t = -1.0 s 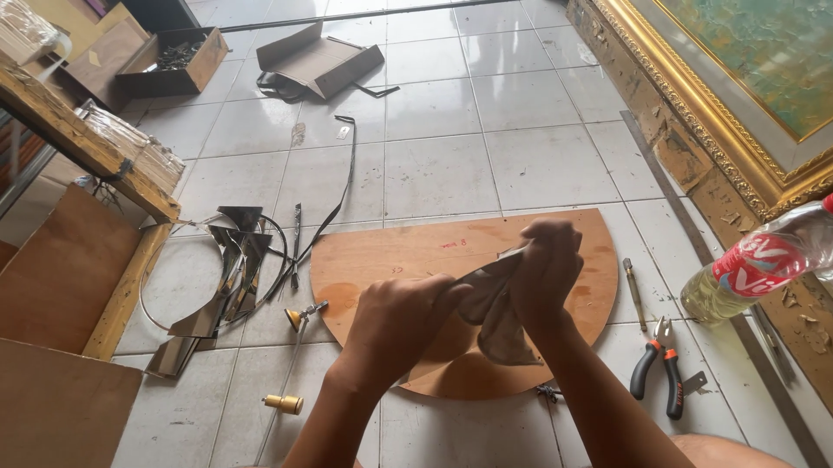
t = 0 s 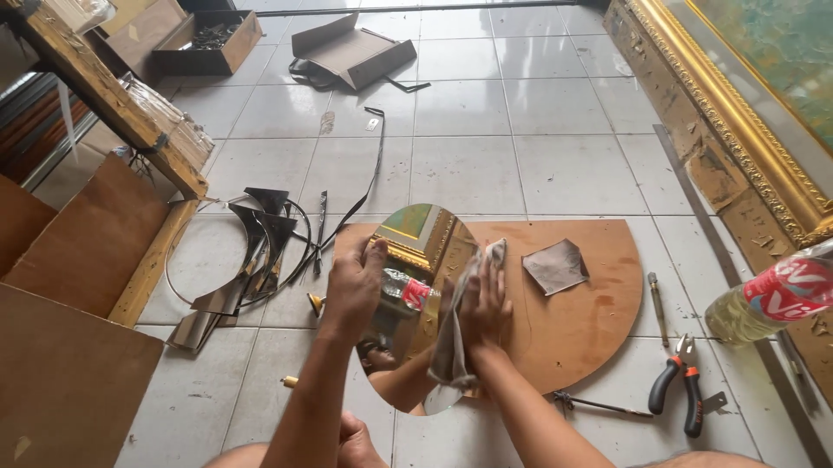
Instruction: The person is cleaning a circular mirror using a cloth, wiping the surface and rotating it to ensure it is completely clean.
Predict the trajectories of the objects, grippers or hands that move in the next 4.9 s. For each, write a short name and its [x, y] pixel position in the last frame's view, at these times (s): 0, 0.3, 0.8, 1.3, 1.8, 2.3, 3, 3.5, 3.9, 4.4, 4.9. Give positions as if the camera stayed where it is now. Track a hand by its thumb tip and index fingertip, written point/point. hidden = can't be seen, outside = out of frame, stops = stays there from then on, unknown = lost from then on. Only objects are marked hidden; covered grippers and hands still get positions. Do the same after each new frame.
round mirror: [419, 309] [410, 307] [472, 256] [481, 251] [483, 257] [475, 283] [485, 279] [471, 279] [467, 276] [464, 269] [455, 265]
crumpled off-white cleaning cloth: [459, 319] [475, 346] [554, 391] [563, 379] stops
left hand: [382, 240]/[391, 241] [367, 234]/[373, 234] [368, 260]/[391, 247] [370, 272]/[382, 257] [379, 264]/[402, 261] [379, 279]/[383, 288] [389, 272]/[421, 289] [378, 269]/[389, 276] [376, 264]/[383, 278] [365, 274]/[389, 278] [363, 277]/[382, 280]
right hand: [469, 274]/[478, 253] [488, 317]/[481, 292] [612, 272]/[560, 261] [601, 280]/[583, 267] [597, 280]/[580, 271] [595, 259]/[578, 268] [528, 299]/[492, 269] [545, 293]/[500, 251] [531, 298]/[476, 263] [525, 315]/[458, 330] [504, 271]/[517, 197]

